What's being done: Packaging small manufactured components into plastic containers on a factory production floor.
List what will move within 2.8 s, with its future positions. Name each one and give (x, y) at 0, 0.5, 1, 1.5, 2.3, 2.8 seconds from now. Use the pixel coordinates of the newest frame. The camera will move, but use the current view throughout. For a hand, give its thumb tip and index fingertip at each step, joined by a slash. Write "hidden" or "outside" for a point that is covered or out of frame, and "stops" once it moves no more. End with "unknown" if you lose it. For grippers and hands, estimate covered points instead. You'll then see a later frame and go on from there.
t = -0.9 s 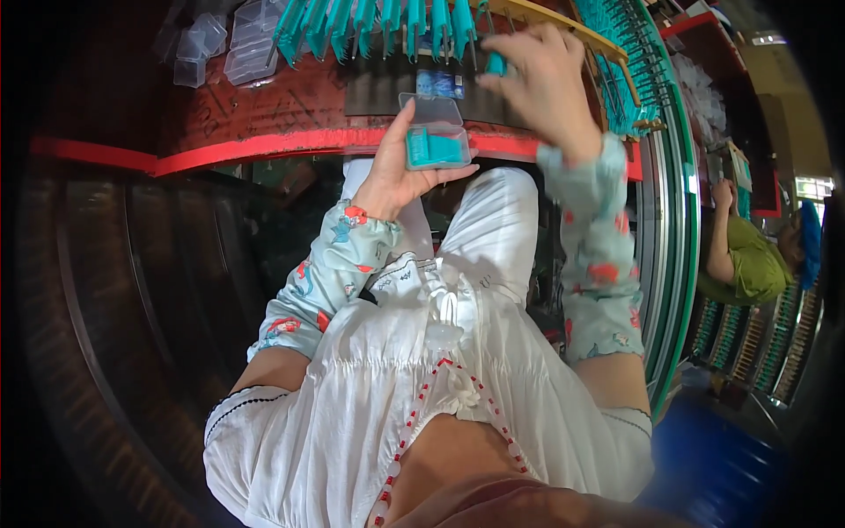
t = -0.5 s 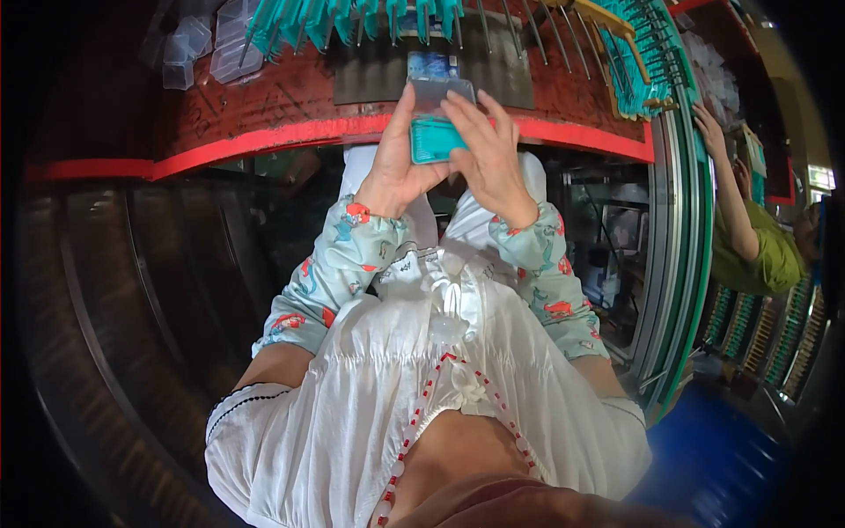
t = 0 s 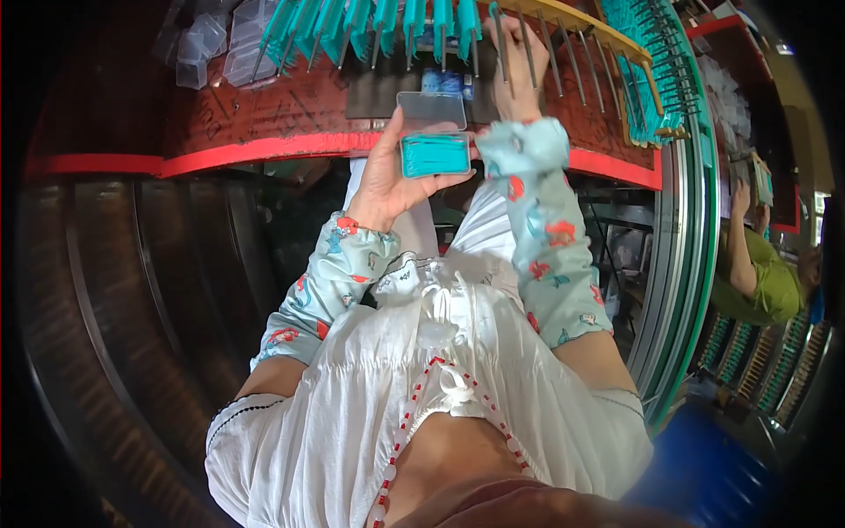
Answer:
clear hinged plastic box: (434, 143) (486, 177) (505, 183) (519, 204) hidden hidden
clear hinged plastic box: (248, 67) (248, 67) (248, 67) (248, 67) (248, 67) (277, 105)
left hand: (398, 107)/(455, 125) (448, 123)/(508, 159) (502, 196)/(493, 158) (515, 187)/(510, 179) (305, 79)/(287, 65) (291, 125)/(262, 99)
right hand: (503, 28)/(496, 28) (507, 145)/(510, 127) (520, 190)/(521, 177) (526, 204)/(528, 184) (703, 249)/(709, 254) (348, 161)/(332, 116)

